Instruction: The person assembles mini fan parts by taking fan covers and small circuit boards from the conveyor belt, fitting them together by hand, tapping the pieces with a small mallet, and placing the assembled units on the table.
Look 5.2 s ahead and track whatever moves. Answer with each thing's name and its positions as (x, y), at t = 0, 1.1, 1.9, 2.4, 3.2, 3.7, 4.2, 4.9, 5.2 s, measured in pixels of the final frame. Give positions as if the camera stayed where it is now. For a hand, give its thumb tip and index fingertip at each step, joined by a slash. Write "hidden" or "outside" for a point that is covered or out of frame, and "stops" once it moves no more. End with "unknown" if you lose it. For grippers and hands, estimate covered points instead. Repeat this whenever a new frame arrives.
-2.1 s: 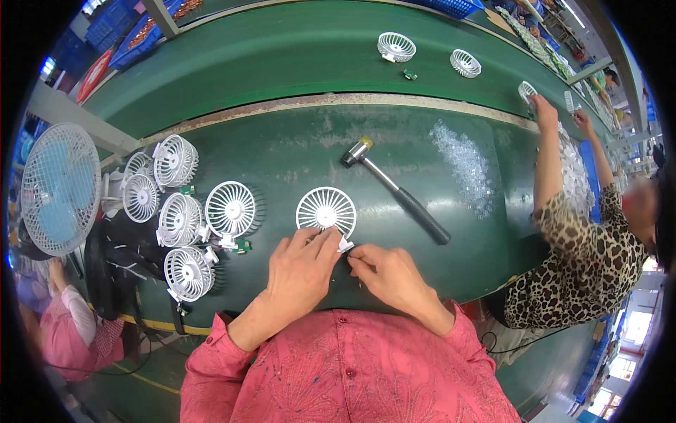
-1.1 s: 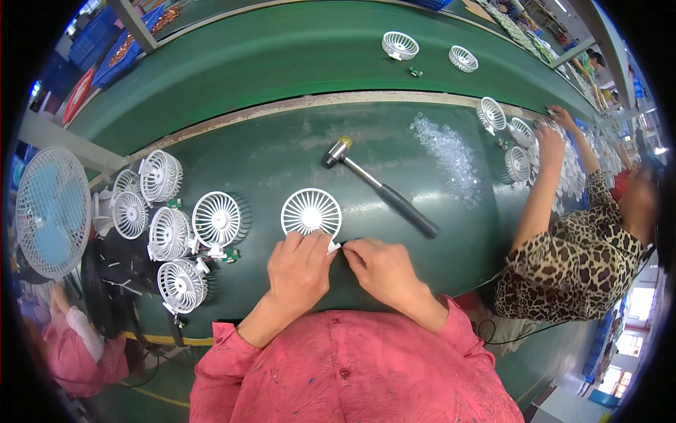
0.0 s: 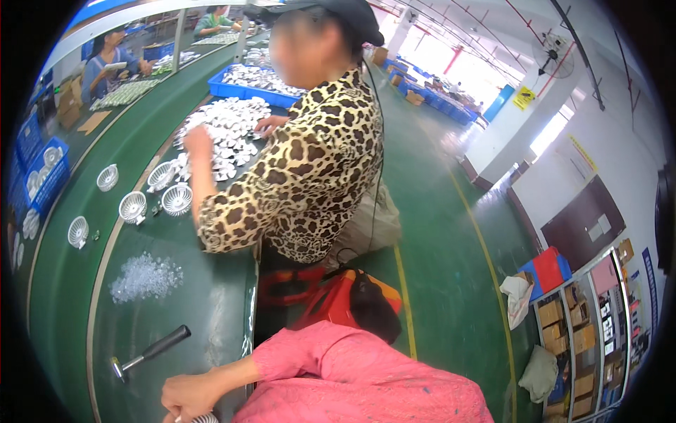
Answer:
small mallet with yellow and black head: (151, 352) (151, 352) (151, 352) (151, 352) (171, 372) (166, 262) (160, 261) (164, 342) (169, 355)
white fan cover with wired circuit board: (203, 420) (174, 406) (170, 421) (163, 418) (150, 419) (147, 422) (143, 421) outside (154, 421)
left hand: (180, 422)/(173, 415) (191, 411)/(175, 408) (201, 406)/(182, 401) (196, 402)/(177, 398) (185, 409)/(167, 404) (185, 417)/(166, 412) (181, 409)/(148, 412) (185, 411)/(144, 410) (190, 410)/(146, 408)
right hand: (189, 421)/(184, 411) (163, 394)/(162, 379) outside (148, 330)/(139, 319) (165, 378)/(151, 373) (150, 277)/(160, 274) (150, 267)/(150, 261) (145, 358)/(146, 364) (148, 368)/(157, 379)

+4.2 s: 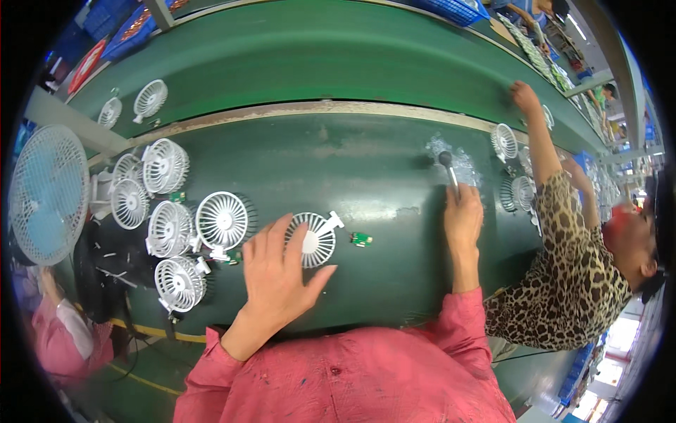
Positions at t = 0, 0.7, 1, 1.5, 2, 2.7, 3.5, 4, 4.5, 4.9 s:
small mallet with yellow and black head: (457, 198) (401, 236) (381, 241) (378, 240) (378, 240) (256, 191) (452, 165) (415, 208) (365, 200) (381, 206)
white fan cover with wired circuit board: (308, 239) (316, 253) (322, 261) (325, 260) (319, 260) (238, 280) (309, 51) stops
white fan cover with wired circuit board: (110, 112) (110, 112) (110, 112) (110, 112) (110, 112) (110, 112) (110, 112) (144, 87) (252, 197) (315, 215)
left hand: (323, 268)/(302, 228) (326, 275)/(311, 228) (334, 284)/(323, 236) (336, 285)/(324, 234) (332, 279)/(317, 232) (249, 301)/(230, 279) (249, 87)/(249, 63) (186, 97)/(181, 99) (322, 173)/(316, 196) (282, 216)/(285, 207)
right hand: (452, 190)/(455, 188) (382, 221)/(369, 220) (363, 222)/(351, 232) (362, 222)/(349, 235) (352, 239)/(343, 233) (238, 195)/(242, 202) (446, 155)/(443, 134) (403, 191)/(394, 197) (335, 209)/(336, 172) (359, 190)/(347, 194)

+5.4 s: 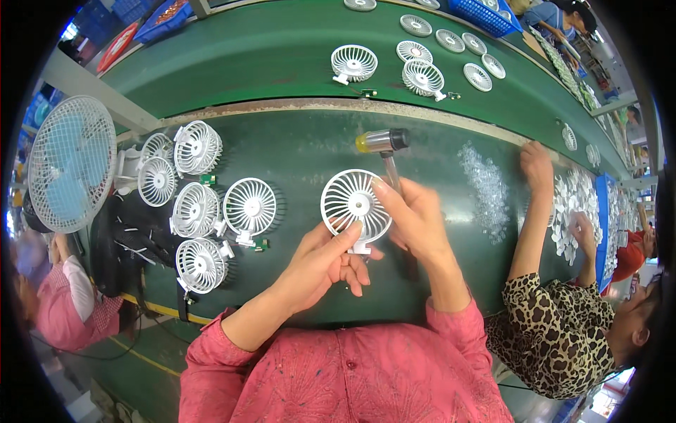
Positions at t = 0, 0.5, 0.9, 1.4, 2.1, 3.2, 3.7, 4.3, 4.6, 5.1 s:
small mallet with yellow and black head: (399, 199) (379, 241) (383, 245) (381, 253) (403, 220) (474, 204) (423, 221) (386, 237) (390, 236) (411, 220)
white fan cover with wired circuit board: (356, 205) (328, 189) (338, 197) (325, 195) (323, 230) (320, 230) (320, 238) (333, 253) (339, 251) (338, 212)
left hand: (351, 224)/(367, 228) (334, 213)/(349, 218) (338, 221)/(340, 213) (338, 222)/(348, 229) (355, 265)/(358, 241) (335, 264)/(329, 235) (336, 260)/(326, 213) (348, 278)/(344, 227) (349, 274)/(342, 222) (346, 222)/(334, 187)
right hand: (377, 184)/(370, 197) (354, 245)/(354, 225) (366, 256)/(370, 229) (362, 249)/(364, 232) (379, 209)/(382, 217) (466, 197)/(470, 197) (403, 213)/(400, 209) (373, 221)/(363, 231) (378, 224)/(365, 229) (387, 212)/(388, 204)

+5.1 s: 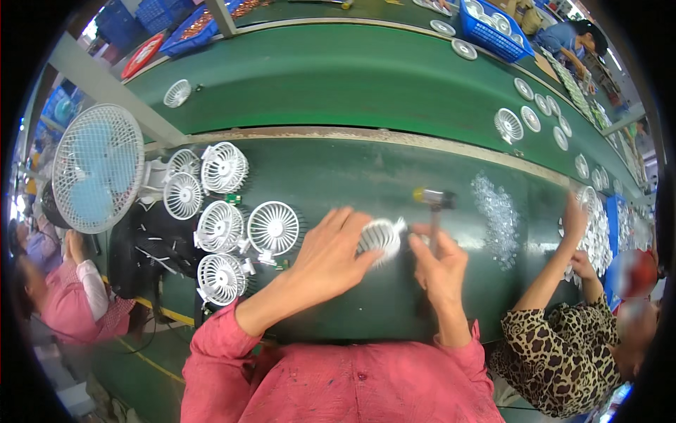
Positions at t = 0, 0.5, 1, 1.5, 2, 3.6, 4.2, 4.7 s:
small mallet with yellow and black head: (434, 247) (421, 251) (422, 248) (426, 226) (407, 227) (406, 268) (378, 283) (422, 247)
white fan cover with wired circuit board: (377, 241) (359, 77) stops
white fan cover with wired circuit board: (272, 227) (271, 224) (386, 246) (387, 230) (370, 233) (353, 225) (363, 239) (366, 251)
left hand: (375, 249)/(365, 214) (291, 247)/(279, 245) (370, 283)/(368, 264) (368, 283)/(374, 268) (359, 254)/(376, 254) (356, 247)/(348, 237) (350, 246)/(360, 261) (371, 281)/(379, 262)
right hand: (413, 239)/(414, 232) (406, 236)/(398, 238) (403, 245)/(401, 228) (409, 222)/(405, 207) (388, 218)/(385, 207) (382, 268)/(389, 249) (370, 279)/(363, 260) (402, 240)/(410, 240)

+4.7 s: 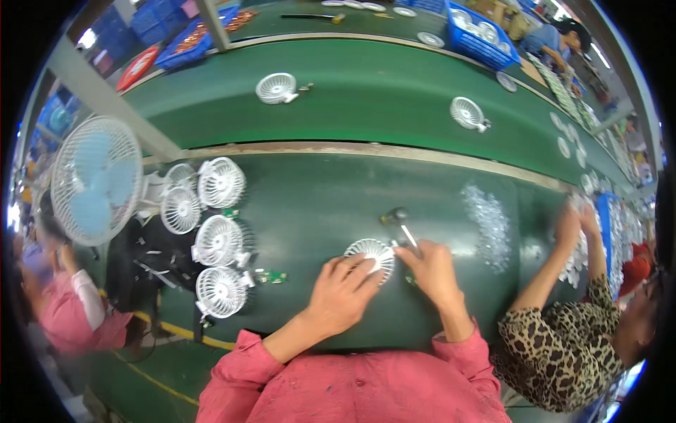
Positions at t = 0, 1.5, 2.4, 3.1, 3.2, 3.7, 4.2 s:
small mallet with yellow and black head: (421, 257) (488, 247) (414, 275) (420, 275) (422, 270) (432, 267) (396, 281)
white fan cover with wired circuit board: (369, 262) (370, 267) (378, 288) (388, 266) (388, 267) (381, 106) (381, 106)
left hand: (373, 292)/(381, 273) (373, 295)/(360, 261) (377, 313)/(375, 265) (381, 298)/(367, 242) (376, 292)/(359, 243) (276, 182)/(263, 162) (225, 199)/(223, 204)
right hand: (402, 251)/(410, 251) (481, 241)/(486, 242) (401, 265)/(389, 274) (397, 267)/(397, 260) (399, 264)/(398, 259) (412, 259)/(410, 261) (372, 273)/(368, 263)

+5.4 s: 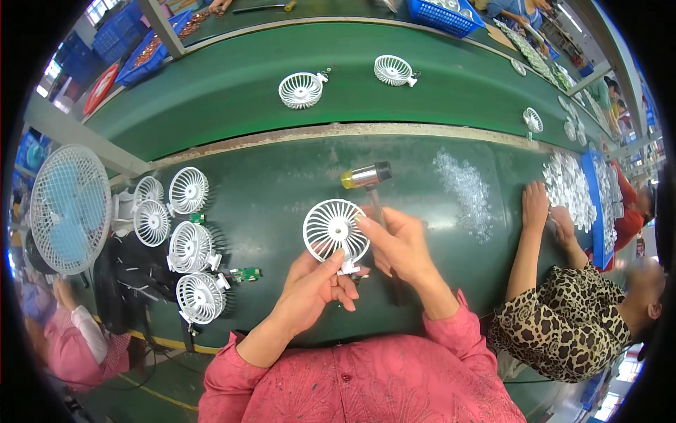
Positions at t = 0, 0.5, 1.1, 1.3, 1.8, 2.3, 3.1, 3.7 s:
small mallet with yellow and black head: (381, 225) (375, 254) (390, 254) (387, 253) (363, 271) (387, 227) (432, 206) (441, 191)
white fan cover with wired circuit board: (337, 231) (309, 219) (315, 223) (313, 222) (335, 234) (339, 242) (320, 245) (320, 246)
left hand: (335, 250)/(347, 245) (316, 238)/(330, 237) (324, 245)/(319, 231) (321, 245)/(328, 239) (330, 245)/(344, 258) (352, 273)/(354, 252) (333, 270)/(334, 251) (335, 265)/(320, 231)
right hand: (361, 220)/(354, 219) (352, 253)/(349, 242) (364, 260)/(368, 253) (362, 254)/(364, 250) (353, 271)/(345, 259) (371, 227)/(379, 227) (419, 198)/(424, 201) (428, 186)/(433, 189)

